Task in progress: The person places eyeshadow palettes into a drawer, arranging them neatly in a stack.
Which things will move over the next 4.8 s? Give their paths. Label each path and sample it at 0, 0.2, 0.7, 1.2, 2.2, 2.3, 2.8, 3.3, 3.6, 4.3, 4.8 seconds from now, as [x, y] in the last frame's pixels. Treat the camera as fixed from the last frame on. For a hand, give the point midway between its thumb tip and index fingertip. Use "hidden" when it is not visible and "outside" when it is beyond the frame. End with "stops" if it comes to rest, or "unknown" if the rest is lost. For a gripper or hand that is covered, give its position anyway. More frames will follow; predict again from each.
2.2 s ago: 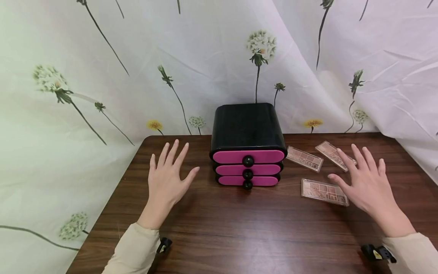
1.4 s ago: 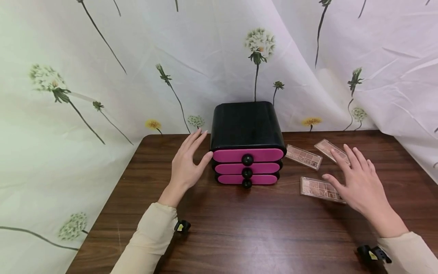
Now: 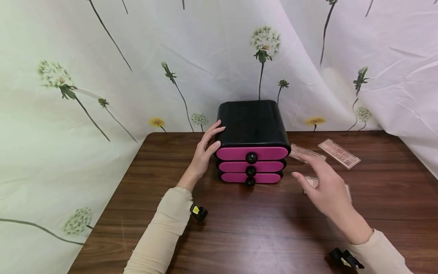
pink drawer with black knob: [252, 154] [252, 154] [252, 154] [252, 155] [252, 159] [253, 160] [253, 162] [252, 164] [253, 166] [253, 169] [253, 172]
right hand: [287, 165] [274, 164] [249, 160] [243, 160] [243, 168] [243, 169] [243, 173] [244, 178] [244, 182] [244, 190] [243, 198]

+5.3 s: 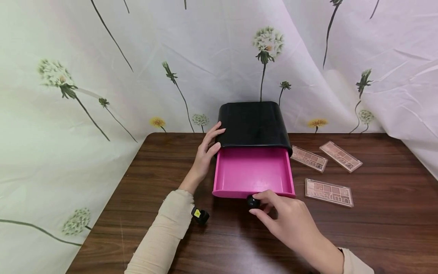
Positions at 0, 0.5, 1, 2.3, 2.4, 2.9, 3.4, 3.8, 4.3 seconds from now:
clear-cased eyeshadow palette: [328, 193] [328, 193] [328, 193] [328, 193] [328, 193] [330, 192] [330, 193] [330, 187] [333, 177]
right hand: [244, 205] [246, 207] [277, 208] [325, 182] [326, 184] [327, 193] [326, 194] [326, 188] [330, 180]

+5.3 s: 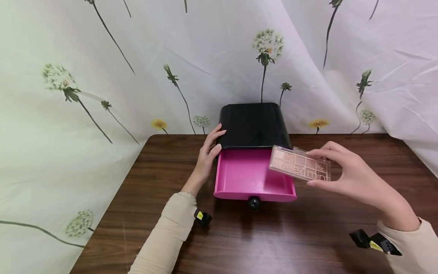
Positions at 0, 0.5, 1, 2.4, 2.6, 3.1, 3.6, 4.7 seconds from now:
clear-cased eyeshadow palette: [300, 166] [266, 168] [252, 173] stops
right hand: [299, 171] [263, 172] [250, 177] [262, 170] [275, 164] [299, 157] [307, 155] [306, 163]

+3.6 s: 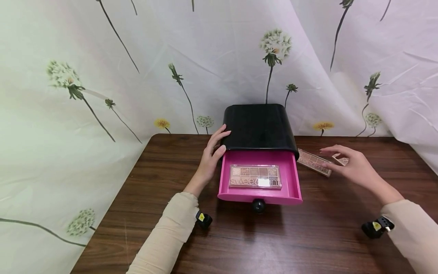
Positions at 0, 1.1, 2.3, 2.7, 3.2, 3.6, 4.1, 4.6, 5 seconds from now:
clear-cased eyeshadow palette: [315, 162] [315, 162] [319, 159] [324, 159] [331, 165] [335, 172] [327, 175] [299, 173] [272, 173]
right hand: [312, 158] [310, 165] [316, 163] [321, 165] [330, 172] [337, 181] [329, 183] [302, 180] [274, 177]

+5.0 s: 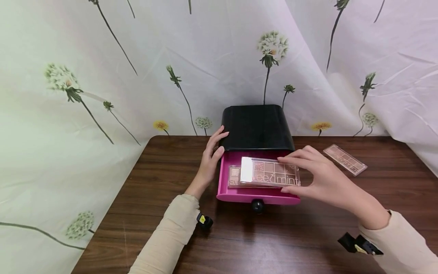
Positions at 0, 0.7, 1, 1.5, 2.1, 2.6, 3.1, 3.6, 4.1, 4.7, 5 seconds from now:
clear-cased eyeshadow palette: [270, 173] [258, 174] stops
right hand: [272, 176] [259, 176] [257, 177] [258, 176] [286, 169] [313, 163] [330, 159] [338, 154] [337, 158] stops

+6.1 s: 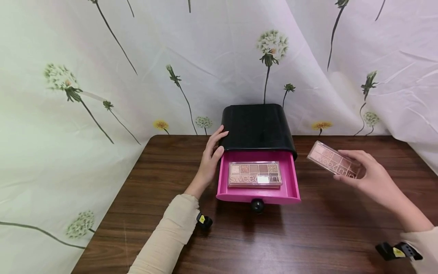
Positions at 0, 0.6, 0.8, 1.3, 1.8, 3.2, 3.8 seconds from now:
clear-cased eyeshadow palette: [335, 161] [317, 169] [304, 171] [273, 174] [259, 172] [255, 170] [255, 170]
right hand: [328, 165] [315, 173] [301, 175] [268, 176] [254, 176] [258, 192] [250, 212]

